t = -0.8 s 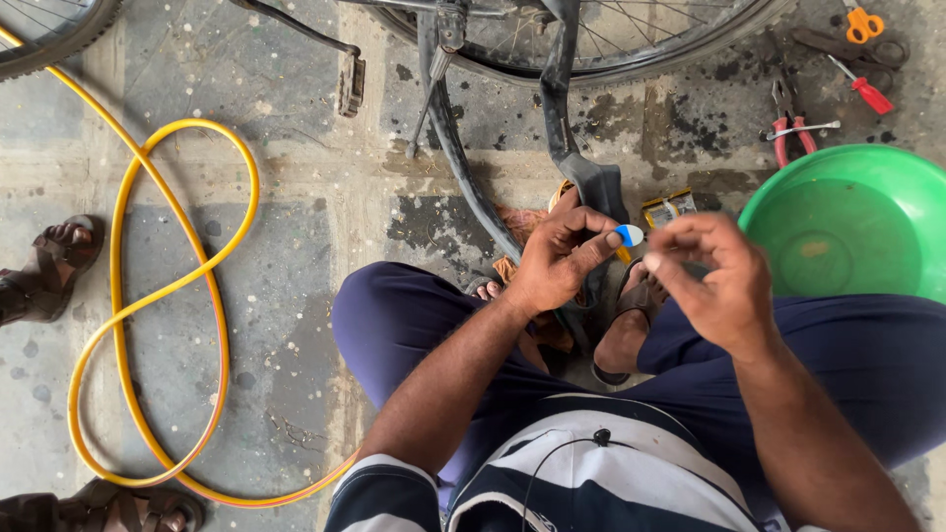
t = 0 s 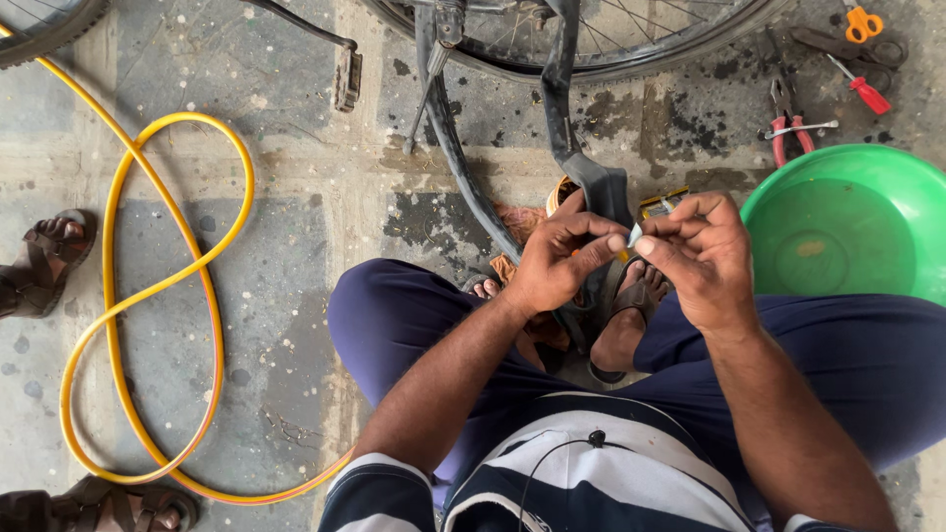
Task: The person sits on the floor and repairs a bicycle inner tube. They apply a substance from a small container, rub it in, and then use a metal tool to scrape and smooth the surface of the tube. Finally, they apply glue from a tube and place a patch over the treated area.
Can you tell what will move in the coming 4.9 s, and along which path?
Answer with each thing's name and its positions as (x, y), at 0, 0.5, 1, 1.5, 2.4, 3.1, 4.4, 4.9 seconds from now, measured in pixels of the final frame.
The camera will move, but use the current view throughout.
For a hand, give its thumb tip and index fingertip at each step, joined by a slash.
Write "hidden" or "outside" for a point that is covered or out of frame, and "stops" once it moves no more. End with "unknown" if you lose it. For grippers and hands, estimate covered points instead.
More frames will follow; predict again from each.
black bicycle inner tube: (603, 192) (603, 192) (601, 211) (611, 251) (635, 248) (625, 247) (619, 220) (613, 206)
small round rubber patch: (634, 235) (673, 246) (680, 233) (667, 202) (643, 147) (633, 137) (670, 225) (652, 224)
left hand: (618, 247)/(625, 239) (607, 273)/(611, 260) (610, 267)/(581, 179) (615, 303)/(617, 200) (635, 305)/(647, 262) (634, 300)/(640, 258) (621, 258)/(617, 200) (619, 247)/(606, 188)
right hand: (649, 242)/(676, 212) (689, 252)/(709, 222) (689, 231)/(695, 221) (600, 188)/(592, 176) (657, 144)/(664, 140) (648, 132)/(653, 131) (689, 225)/(688, 218) (670, 223)/(671, 211)

